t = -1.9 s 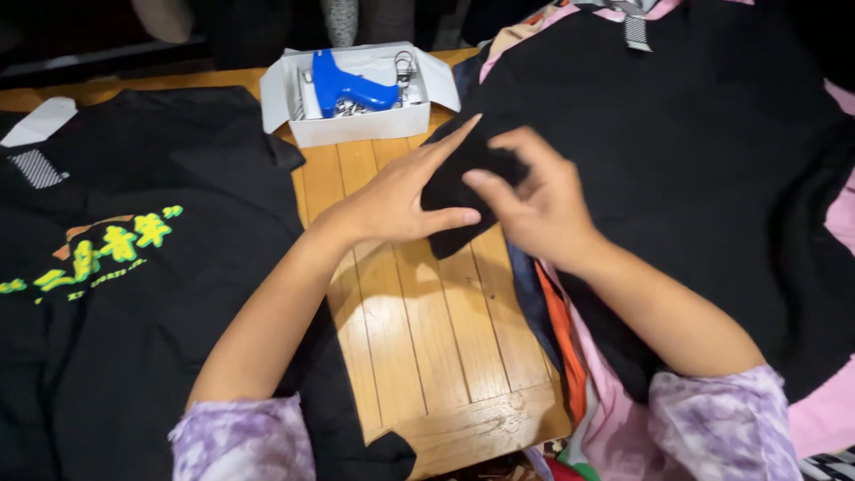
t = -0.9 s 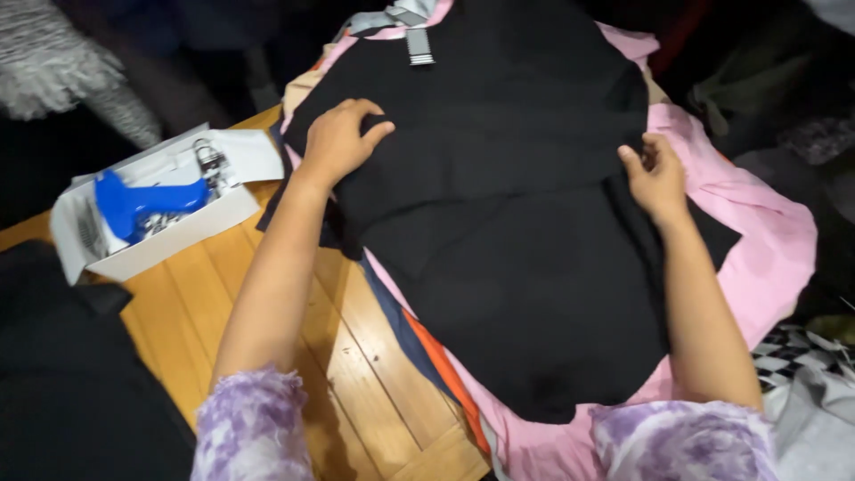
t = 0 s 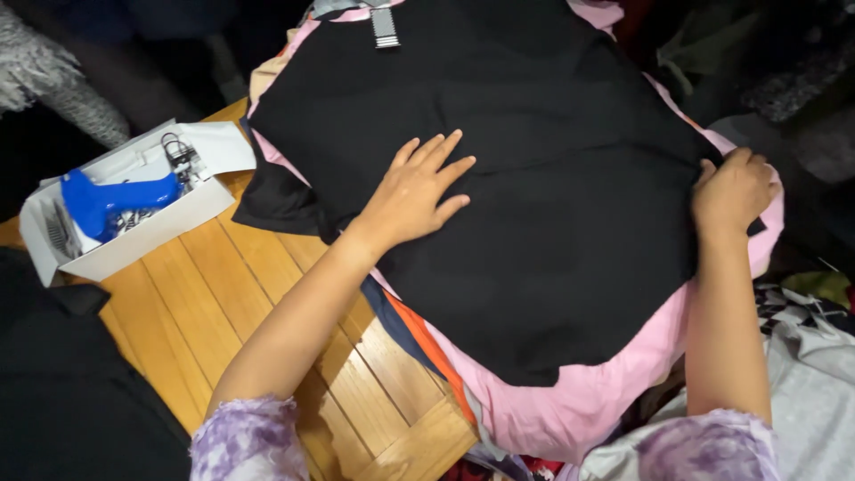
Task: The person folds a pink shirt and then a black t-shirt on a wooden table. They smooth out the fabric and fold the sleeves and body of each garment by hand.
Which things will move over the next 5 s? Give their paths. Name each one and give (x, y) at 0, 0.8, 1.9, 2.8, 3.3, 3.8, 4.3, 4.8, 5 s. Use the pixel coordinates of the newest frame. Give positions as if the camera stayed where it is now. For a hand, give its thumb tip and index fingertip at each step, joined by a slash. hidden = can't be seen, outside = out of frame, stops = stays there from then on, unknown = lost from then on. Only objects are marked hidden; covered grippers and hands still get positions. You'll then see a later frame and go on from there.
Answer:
plain black t-shirt: (494, 180) (479, 177) (488, 185) (481, 157) (299, 196) stops
black t-shirt with yellow-green print: (60, 394) (60, 394) (60, 394) (60, 394) (60, 394) (60, 394) (60, 394) outside outside
left hand: (467, 205)/(474, 164) (543, 381)/(554, 361) (333, 67)/(319, 63) (354, 107)/(334, 75) (294, 229)/(278, 189) outside outside outside outside
right hand: (703, 162)/(729, 159) (583, 149)/(600, 138) outside (441, 2)/outside (384, 110)/(406, 68) (71, 400)/(28, 366) outside outside outside

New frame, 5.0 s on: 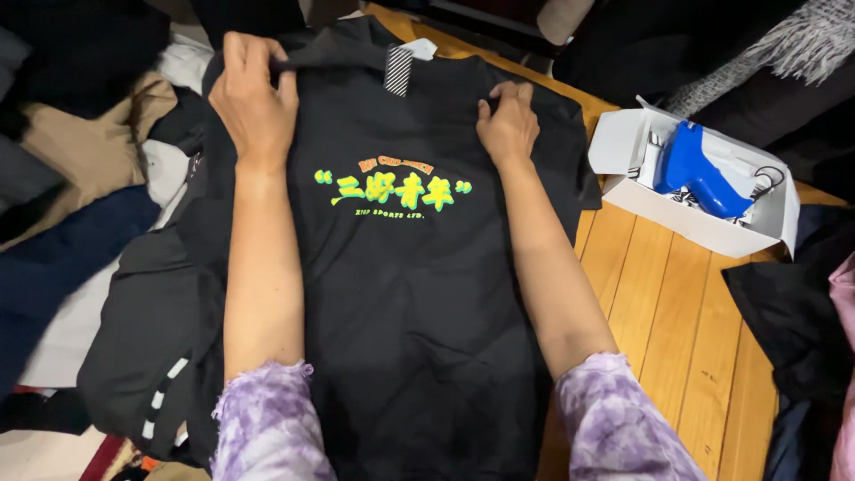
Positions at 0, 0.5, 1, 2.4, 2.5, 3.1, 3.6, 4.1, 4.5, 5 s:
black t-shirt with yellow-green print: (394, 267) (404, 267) (409, 317) (512, 379) (524, 382) (589, 383) (550, 363) (600, 342) (590, 348) (666, 361)
left hand: (279, 75)/(277, 63) (270, 66)/(279, 51) (254, 82)/(250, 85) (440, 217)/(419, 205) (442, 190)/(426, 165) (447, 191)/(436, 170) (450, 283)/(424, 268) (439, 158)/(418, 143) (447, 260)/(427, 266) (399, 227)/(400, 184)
right hand: (481, 102)/(493, 97) (462, 112)/(471, 98) (481, 217)/(516, 198) (734, 372)/(736, 346) (769, 331)/(773, 299) (828, 322)/outside (687, 396)/(706, 403) (836, 275)/(839, 286) (763, 405)/(790, 375) outside

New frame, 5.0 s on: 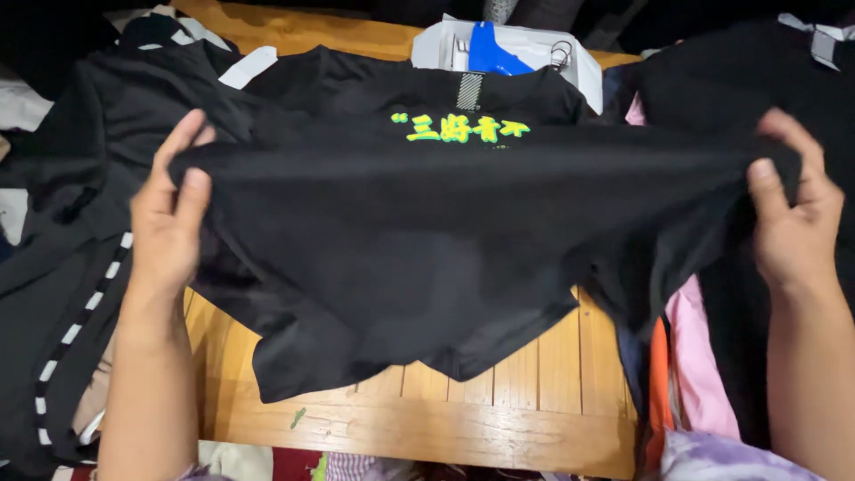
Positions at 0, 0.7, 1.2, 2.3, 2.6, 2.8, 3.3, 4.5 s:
black t-shirt with yellow-green print: (461, 214) (463, 296) (466, 294) (476, 311) (511, 279) (524, 254) (501, 270) outside
left hand: (208, 174)/(201, 138) (338, 210)/(307, 224) (343, 160)/(330, 149) (312, 292)/(329, 271) (332, 239)/(344, 213) (393, 209)/(385, 180) (374, 260)/(376, 212) (734, 168)/(768, 51)
right hand: (752, 168)/(754, 142) (587, 252)/(596, 244) (574, 176)/(589, 159) (625, 301)/(620, 268) (705, 255)/(696, 203) (662, 210)/(664, 180) (637, 225)/(628, 190) outside

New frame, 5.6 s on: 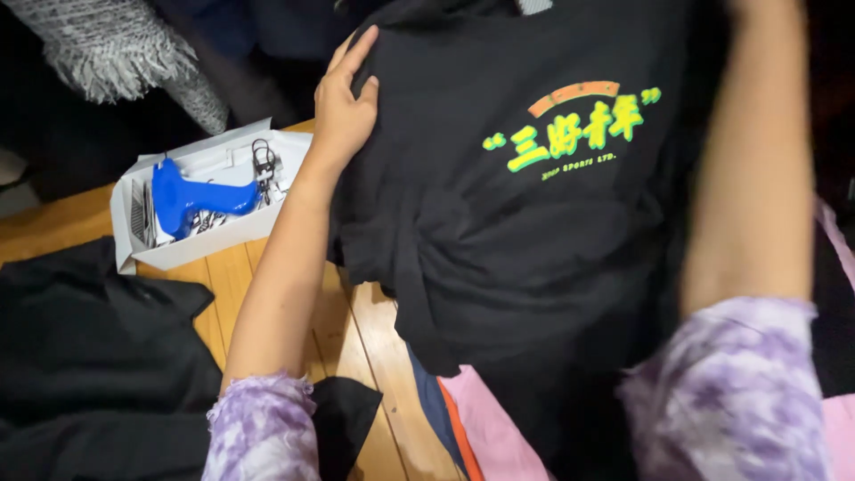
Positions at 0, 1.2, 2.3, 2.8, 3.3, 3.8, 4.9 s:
black t-shirt with yellow-green print: (541, 194) (573, 203) (568, 222) (616, 258) (634, 276) (646, 301) (636, 300)
left hand: (374, 84)/(375, 31) (521, 284)/(526, 241) (570, 377)/(588, 352) outside outside (516, 261)/(525, 249) (283, 192)/(295, 171)

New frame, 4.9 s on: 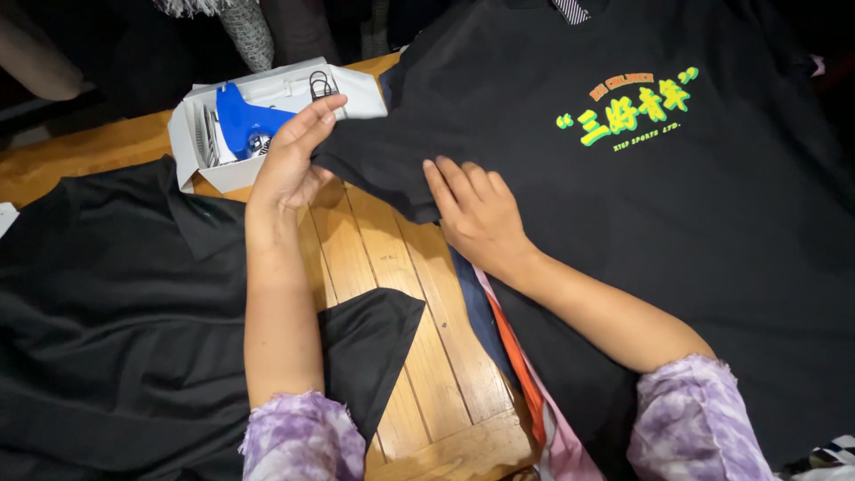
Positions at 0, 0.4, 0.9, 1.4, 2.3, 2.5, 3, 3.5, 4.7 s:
black t-shirt with yellow-green print: (655, 220) (675, 230) (648, 227) (640, 236) (627, 241) (615, 239) (592, 234) (605, 222) (620, 221)
left hand: (332, 115)/(342, 98) (485, 62)/(474, 12) (570, 124)/(564, 72) (690, 123)/(705, 83) (621, 70)/(623, 28) (638, 45)/(619, 12) (639, 19)/(608, 14) (652, 26)/outside (445, 66)/(421, 69)
right hand: (455, 199)/(427, 164) (540, 159)/(555, 132) (766, 66)/(804, 43) outside (715, 100)/(716, 90) (728, 130)/(750, 107) (731, 135)/(726, 103) (790, 93)/(791, 74) outside

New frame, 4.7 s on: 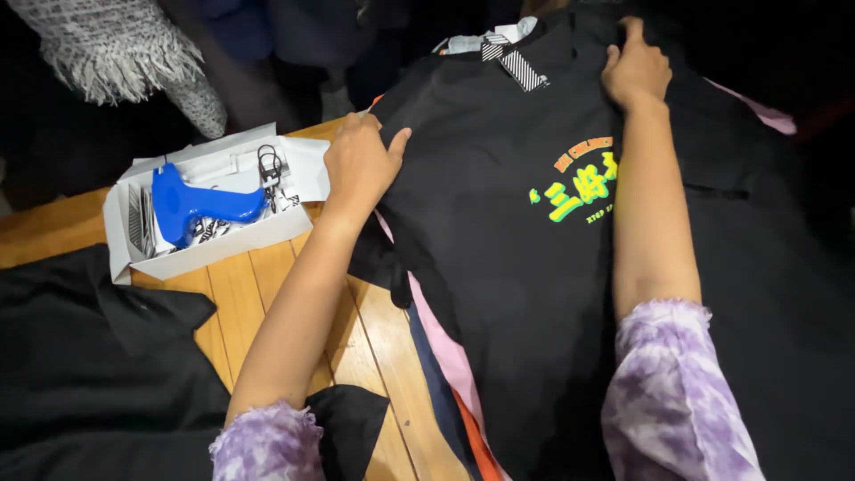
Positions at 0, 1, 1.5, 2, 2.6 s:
black t-shirt with yellow-green print: (601, 281) (593, 235) (603, 250) (620, 283) (620, 283)
left hand: (406, 131)/(381, 133) (380, 76)/(373, 81) (373, 114)/(376, 106) (554, 213)/(555, 177) (637, 297)/(652, 253)
right hand: (613, 49)/(622, 20) (621, 3)/outside (560, 95)/(566, 85) (704, 191)/(735, 165) (724, 315)/(747, 283)

